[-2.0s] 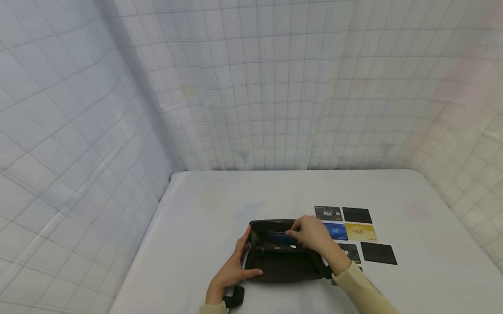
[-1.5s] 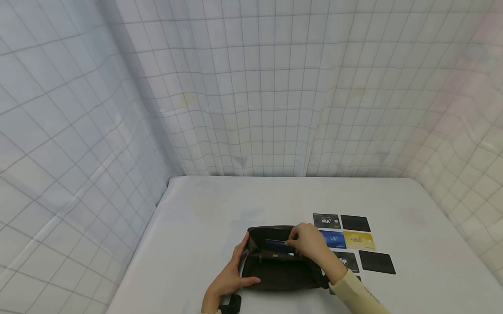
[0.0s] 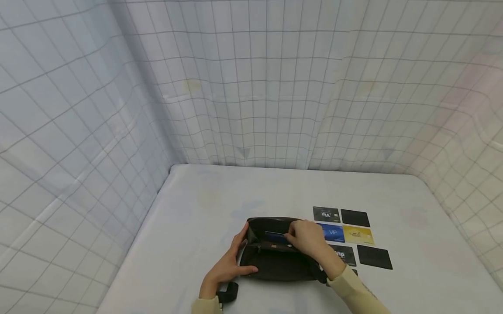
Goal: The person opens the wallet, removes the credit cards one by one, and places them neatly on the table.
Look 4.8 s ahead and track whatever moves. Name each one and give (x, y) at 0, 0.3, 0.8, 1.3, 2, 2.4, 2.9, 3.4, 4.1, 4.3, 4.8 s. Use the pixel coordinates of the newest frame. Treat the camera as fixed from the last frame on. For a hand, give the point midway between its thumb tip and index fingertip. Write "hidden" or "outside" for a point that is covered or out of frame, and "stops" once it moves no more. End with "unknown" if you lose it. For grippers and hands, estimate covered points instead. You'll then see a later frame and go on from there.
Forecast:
blue card with magnetic stripe: (279, 238) (278, 238) (279, 238) (279, 237) (278, 235) (278, 231) (280, 230) (280, 228) (287, 228) (291, 227) (302, 227)
right hand: (280, 237) (279, 235) (279, 235) (279, 234) (279, 235) (278, 232) (278, 226) (279, 224) (283, 221) (287, 220) (301, 220)

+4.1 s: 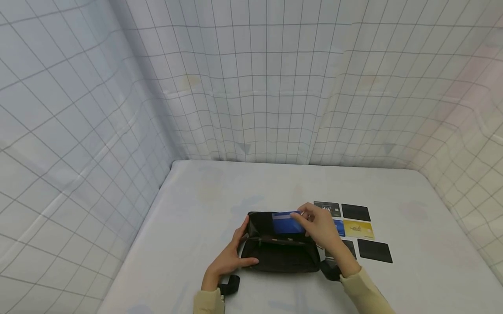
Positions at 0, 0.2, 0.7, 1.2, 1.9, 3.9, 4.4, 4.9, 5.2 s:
blue card with magnetic stripe: (288, 222) (292, 222) (302, 221) (328, 224) (365, 246) hidden hidden (380, 275) (380, 275)
right hand: (284, 215) (288, 214) (302, 215) (331, 217) (365, 236) unknown

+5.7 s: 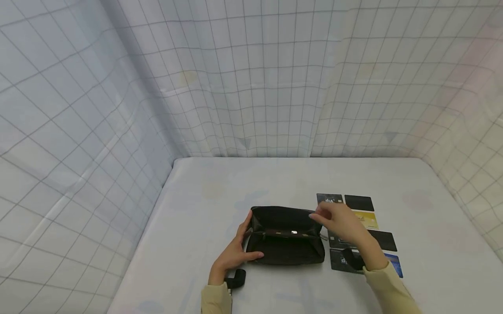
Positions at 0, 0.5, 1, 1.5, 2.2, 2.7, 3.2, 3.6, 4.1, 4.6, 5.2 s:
brown zip wallet: (285, 235) (286, 236) (285, 237) (285, 237) (286, 236) (286, 230) (286, 225) stops
right hand: (306, 218) (294, 234) (295, 246) (293, 257) (296, 253) (299, 246) (300, 238) (301, 229) stops

